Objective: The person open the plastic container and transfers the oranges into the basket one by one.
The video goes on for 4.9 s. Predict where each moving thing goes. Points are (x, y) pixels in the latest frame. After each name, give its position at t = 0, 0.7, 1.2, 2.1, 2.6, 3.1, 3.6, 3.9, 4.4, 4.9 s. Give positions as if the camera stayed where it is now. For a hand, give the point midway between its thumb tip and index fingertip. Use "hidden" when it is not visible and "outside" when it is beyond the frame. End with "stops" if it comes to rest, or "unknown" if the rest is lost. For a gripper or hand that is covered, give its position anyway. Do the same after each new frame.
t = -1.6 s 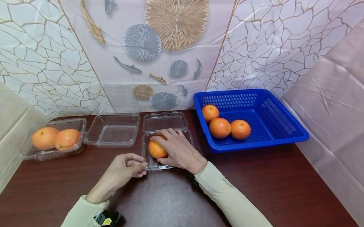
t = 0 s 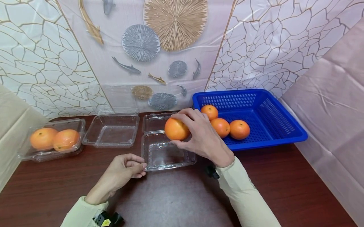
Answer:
orange: (177, 129) (191, 121) (203, 117) (218, 114) (224, 114) (230, 113) (231, 116) (232, 118) (234, 124) (235, 118)
right hand: (175, 130) (190, 121) (202, 116) (218, 113) (224, 113) (231, 111) (232, 111) (232, 114) stops

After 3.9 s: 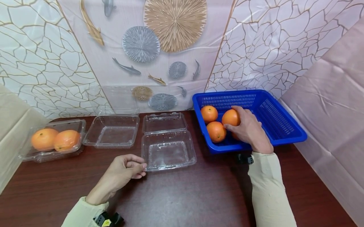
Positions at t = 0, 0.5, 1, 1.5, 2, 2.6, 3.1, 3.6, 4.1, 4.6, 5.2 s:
clear plastic clamshell container: (168, 147) (168, 147) (168, 147) (168, 147) (168, 147) (165, 142) (164, 142) (163, 143) (164, 145) (164, 140) (166, 132)
left hand: (149, 163) (150, 163) (150, 163) (149, 162) (149, 162) (147, 156) (146, 155) (145, 156) (145, 158) (146, 156) (149, 145)
right hand: (231, 115) (232, 117) (233, 116) (226, 116) (194, 124) (186, 144) (182, 132) (181, 128) stops

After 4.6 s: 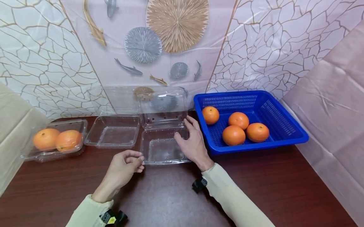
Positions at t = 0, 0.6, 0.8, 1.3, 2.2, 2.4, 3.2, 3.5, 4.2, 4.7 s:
clear plastic clamshell container: (166, 141) (167, 132) (168, 130) (170, 125) (172, 122) stops
left hand: (148, 156) (150, 146) (152, 143) (155, 139) (159, 136) (158, 137) (108, 137) (72, 137) (22, 140) (29, 145)
right hand: (184, 125) (183, 127) (182, 128) (183, 133) (184, 132) (182, 131) (151, 136) (129, 138) (85, 155) (82, 158)

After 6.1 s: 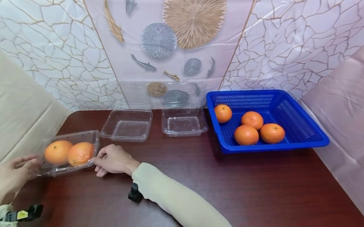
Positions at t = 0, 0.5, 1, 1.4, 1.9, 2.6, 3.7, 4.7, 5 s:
clear plastic clamshell container: (68, 153) (74, 166) (82, 177) (102, 168) (117, 157) (140, 160) (165, 147) (171, 149) (171, 149)
orange: (81, 154) (87, 167) (97, 177) (115, 169) (130, 159) (152, 162) (176, 149) (181, 151) (181, 151)
orange: (59, 153) (63, 165) (72, 175) (91, 165) (107, 154) (130, 156) (154, 144) (160, 146) (159, 146)
left hand: (42, 155) (46, 172) unknown
right hand: (98, 163) (106, 178) (118, 187) (134, 179) (147, 169) (170, 174) (193, 161) (195, 151) (193, 149)

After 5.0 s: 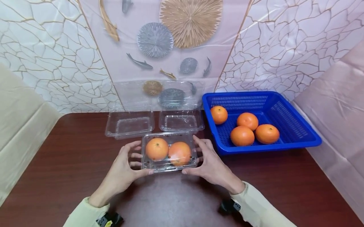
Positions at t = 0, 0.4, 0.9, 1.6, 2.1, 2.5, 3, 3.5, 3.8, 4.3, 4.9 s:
orange: (180, 154) (181, 155) (180, 154) (179, 157) (181, 158) (182, 159) (182, 160) (179, 157) (181, 157) (182, 157) (183, 161)
orange: (157, 149) (159, 150) (157, 149) (157, 151) (158, 152) (158, 154) (159, 154) (156, 153) (158, 153) (160, 153) (160, 156)
left hand: (151, 155) (154, 156) (152, 157) (151, 160) (153, 163) (153, 164) (153, 164) (151, 165) (152, 164) (152, 164) (148, 163)
right hand: (191, 152) (192, 152) (191, 154) (191, 156) (193, 157) (194, 159) (196, 159) (195, 159) (193, 159) (193, 158) (197, 145)

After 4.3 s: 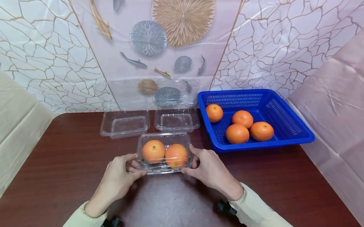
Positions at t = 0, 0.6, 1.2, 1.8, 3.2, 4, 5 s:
orange: (176, 156) (177, 159) (177, 159) (177, 159) (177, 161) (178, 156) (188, 146)
left hand: (147, 163) (143, 162) (146, 165) (145, 169) stops
right hand: (188, 157) (192, 143) (194, 135) (179, 145) (176, 163) (176, 158) (185, 147)

